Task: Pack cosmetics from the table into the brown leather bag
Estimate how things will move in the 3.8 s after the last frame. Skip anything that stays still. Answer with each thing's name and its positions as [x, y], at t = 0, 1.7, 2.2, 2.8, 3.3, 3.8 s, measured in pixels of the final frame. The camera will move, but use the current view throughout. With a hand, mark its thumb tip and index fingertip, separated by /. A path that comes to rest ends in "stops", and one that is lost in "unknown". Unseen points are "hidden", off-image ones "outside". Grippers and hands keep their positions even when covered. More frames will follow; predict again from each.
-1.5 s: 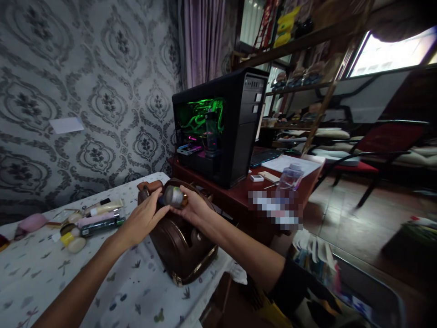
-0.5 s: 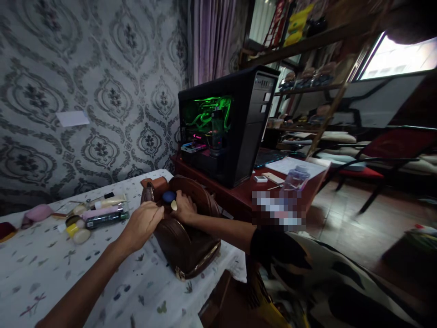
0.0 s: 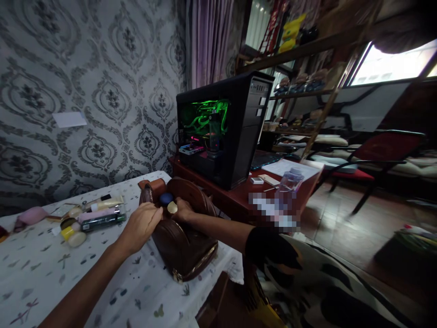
brown leather bag: [183, 236] [182, 236] [182, 237] [180, 237] [174, 235] [171, 236]
left hand: [163, 208]/[160, 225] [164, 207]/[159, 224] [164, 207]/[161, 225] [165, 205]/[163, 222] [168, 205]/[166, 217] [154, 236]/[153, 208]
right hand: [167, 221]/[172, 204] [169, 201]/[172, 200] [171, 222]/[174, 209] [166, 214]/[171, 194] [169, 208]/[164, 197] [156, 190]/[154, 196]

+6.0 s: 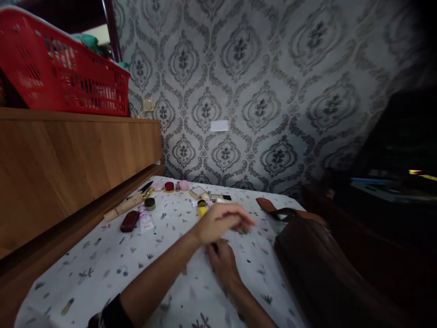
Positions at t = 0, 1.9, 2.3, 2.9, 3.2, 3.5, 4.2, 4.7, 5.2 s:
square gold glitter compact: [198, 193] [188, 198] [183, 202] [180, 222] [179, 228] [185, 245] [210, 272] [224, 304] [228, 302]
left hand: [241, 218]/[254, 226] [194, 191]/[191, 187] [188, 197]/[185, 192] [187, 205]/[182, 203] [188, 208]/[182, 212] [191, 221]/[185, 228] [207, 246]/[201, 255] [229, 276]/[228, 274] outside/[241, 283]
right hand: [210, 241]/[206, 240] [210, 247]/[203, 243] [210, 246]/[203, 243] [209, 245]/[203, 242] [210, 245]/[203, 241] [214, 242]/[207, 237] [236, 253]/[229, 251] [237, 249]/[229, 250] [243, 246]/[234, 246]

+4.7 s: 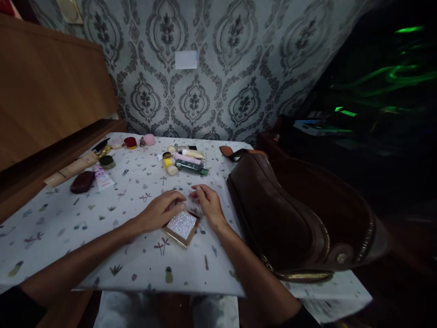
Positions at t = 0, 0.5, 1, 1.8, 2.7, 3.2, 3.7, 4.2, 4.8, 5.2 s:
square gold glitter compact: [182, 226] [186, 224] [187, 228] [201, 194] [192, 195] [198, 189] [221, 176] [321, 162] [311, 183] [314, 180]
brown leather bag: [290, 216] [290, 216] [290, 216] [290, 216] [290, 216] [290, 216] [290, 216] [290, 216] [290, 237] [288, 233]
left hand: [186, 207]/[187, 205] [192, 244]/[198, 210] [184, 244]/[201, 216] [202, 203]/[199, 184] [189, 182]/[192, 189] [199, 172]/[195, 181] unknown
right hand: [196, 186]/[191, 189] [202, 183]/[195, 185] [203, 182]/[195, 186] [206, 179]/[198, 188] [202, 182]/[199, 187] [210, 176]/[209, 181] [246, 167]/[232, 168] [385, 147]/[354, 160] [334, 169]/[321, 171] [334, 167]/[324, 176]

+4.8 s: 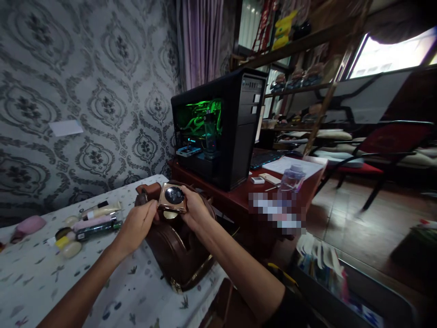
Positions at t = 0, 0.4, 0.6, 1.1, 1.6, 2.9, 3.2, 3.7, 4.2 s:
square gold glitter compact: [173, 198] [171, 196] [171, 199] [163, 202] [166, 200] [170, 193] stops
left hand: [159, 202]/[157, 220] [163, 211]/[161, 226] [162, 209]/[163, 224] [152, 216]/[157, 229] [151, 223]/[160, 228] [150, 220]/[160, 229] [150, 220]/[160, 229] [149, 220]/[158, 230] [149, 220]/[157, 232]
right hand: [179, 184]/[174, 188] [173, 185]/[176, 190] [171, 188]/[176, 193] [163, 193]/[164, 196] [169, 196]/[169, 194] [176, 197]/[173, 193] [177, 197]/[174, 191] [175, 196]/[173, 191] [176, 200]/[173, 194]

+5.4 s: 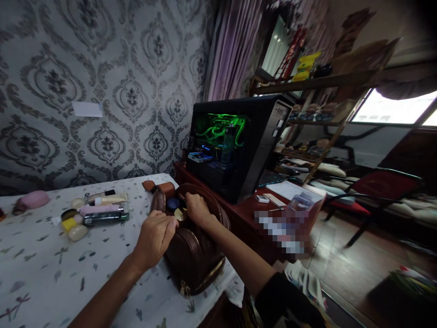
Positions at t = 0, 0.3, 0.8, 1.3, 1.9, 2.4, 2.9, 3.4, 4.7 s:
brown leather bag: [190, 242] [190, 241] [191, 242] [192, 241] [192, 242] [194, 242] [196, 242] [197, 242] [189, 233]
left hand: [174, 218]/[175, 234] [174, 218]/[176, 234] [174, 219]/[176, 233] [174, 219]/[176, 235] [174, 219]/[178, 231] [175, 220]/[179, 230] [178, 221]/[185, 226] [180, 222]/[188, 225] [141, 253]/[148, 233]
right hand: [190, 203]/[186, 201] [189, 202]/[185, 201] [182, 216]/[185, 213] [178, 223]/[183, 229] [198, 188]/[195, 198] [205, 198]/[200, 205] [228, 210]/[221, 211] [218, 210]/[216, 201] [194, 233]/[188, 221]

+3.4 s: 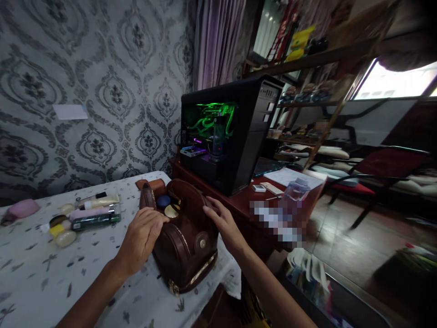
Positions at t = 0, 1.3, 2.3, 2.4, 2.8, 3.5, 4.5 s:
small yellow bottle with white cap: [56, 230] [56, 230] [56, 230] [56, 230] [53, 231] [53, 232] [46, 241]
brown leather bag: [183, 239] [176, 229] stops
left hand: [160, 220]/[170, 223] [127, 255]/[134, 233] [50, 238]/[54, 223] [50, 239]/[54, 224] [51, 237]/[51, 227] [58, 229]/[54, 227] [55, 243]/[54, 236]
right hand: [204, 204]/[204, 195] [173, 231]/[167, 218] [69, 270]/[56, 273] [68, 266]/[56, 267] [77, 260]/[67, 262] [75, 265]/[61, 263] [75, 263]/[63, 265]

